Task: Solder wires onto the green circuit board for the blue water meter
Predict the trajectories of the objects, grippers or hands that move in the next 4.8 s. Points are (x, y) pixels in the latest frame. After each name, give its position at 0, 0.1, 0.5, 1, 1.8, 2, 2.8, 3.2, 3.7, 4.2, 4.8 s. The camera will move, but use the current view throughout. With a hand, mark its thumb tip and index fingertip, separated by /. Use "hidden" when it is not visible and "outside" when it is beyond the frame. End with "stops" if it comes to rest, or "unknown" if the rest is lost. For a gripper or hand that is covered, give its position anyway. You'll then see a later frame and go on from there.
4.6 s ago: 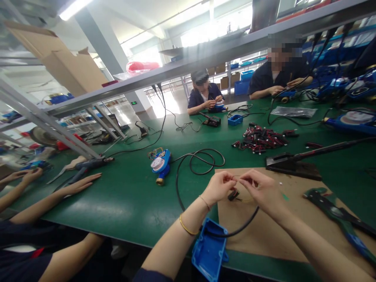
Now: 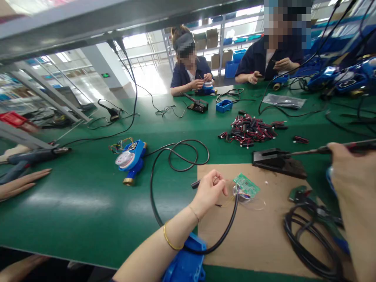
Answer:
soldering iron: (335, 149) (335, 146) (278, 189) (292, 153) (286, 159) (284, 159) (279, 159) (277, 160) (276, 160) (277, 159) (285, 159)
left hand: (225, 182)/(223, 182) (226, 182)/(225, 181) (228, 183)/(229, 184) (232, 181)/(232, 184) (231, 186)/(230, 191) stops
right hand: (324, 141)/(336, 147) (334, 143)/(348, 148) (246, 176)/(246, 170) (273, 148)/(277, 154) (272, 155)/(278, 165) (271, 155)/(276, 165) (265, 157)/(271, 164) (262, 158)/(268, 164) (260, 158)/(266, 164) (264, 158)/(270, 165) (271, 157)/(277, 163)

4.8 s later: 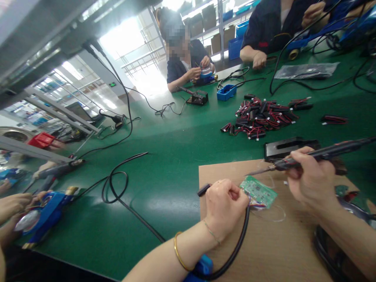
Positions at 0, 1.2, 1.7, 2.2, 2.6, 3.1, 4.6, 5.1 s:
red wire with coil and black sleeve: (205, 190) (235, 192) (202, 193) (203, 193) (203, 192) (203, 193) (203, 193) (224, 197)
soldering iron: (311, 157) (311, 158) (306, 158) (295, 158) (293, 158) (293, 158) hidden outside
left hand: (237, 194)/(237, 200) (236, 189)/(239, 188) (238, 189)/(236, 193) (240, 191)/(238, 195) (240, 192)/(238, 195) (240, 192)/(237, 195) (237, 189)/(236, 192) (221, 186)/(220, 184)
right hand: (290, 153)/(299, 161) (293, 154)/(299, 158) (288, 154)/(294, 160) (277, 156)/(284, 159) stops

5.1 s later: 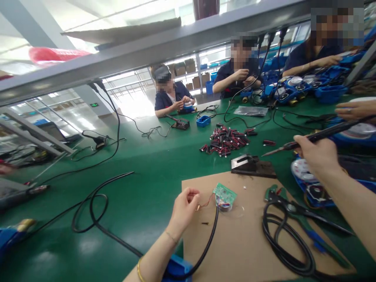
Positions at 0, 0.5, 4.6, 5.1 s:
red wire with coil and black sleeve: (203, 204) (193, 206) hidden hidden
soldering iron: (311, 139) (270, 158) stops
blue water meter: (311, 179) (311, 179) (164, 179) (142, 179)
blue plastic housing: (177, 269) (163, 276) (84, 217) (84, 217)
blue plastic housing: hidden hidden (353, 172) (232, 174)
coiled black cable: (286, 237) (286, 237) outside (181, 268)
left hand: (200, 195)/(199, 194) (217, 246)/(212, 246) (138, 195)/(138, 205) unknown
right hand: (291, 136)/(293, 143) (262, 162)/(265, 159) outside/(370, 192) (237, 188)/(244, 183)

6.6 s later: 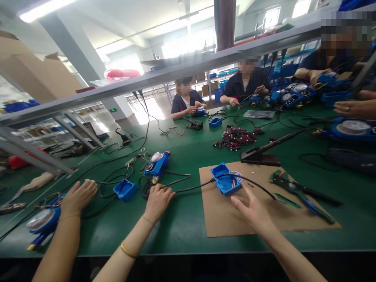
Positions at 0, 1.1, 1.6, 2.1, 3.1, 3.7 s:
blue plastic housing: (226, 179) (226, 179) (194, 182) stops
green circuit board: (288, 201) (273, 206) (241, 176) (237, 178) (239, 175) (239, 175)
red wire with coil and black sleeve: hidden hidden hidden hidden (207, 135) (217, 180)
coiled black cable: (159, 190) (151, 188) stops
left hand: (174, 193)/(171, 195) (169, 188)/(168, 187) (209, 193)/(208, 173) (226, 172)/(226, 177) (206, 128)/(206, 130) (214, 179)/(218, 178)

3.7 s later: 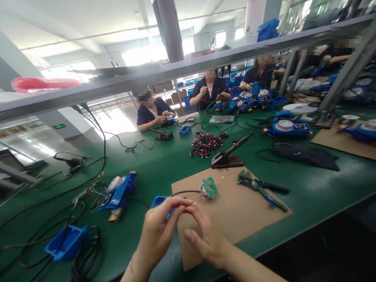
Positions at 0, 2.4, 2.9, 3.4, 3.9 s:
red wire with coil and black sleeve: (185, 206) hidden (218, 214) (230, 221) (217, 230)
green wire stripper: (258, 187) (277, 191) (243, 220) (248, 225) (267, 226)
right hand: (190, 225)/(183, 213) (298, 215)/(266, 196) (245, 246)/(236, 230) (241, 244)/(244, 233) (280, 247)/(255, 236)

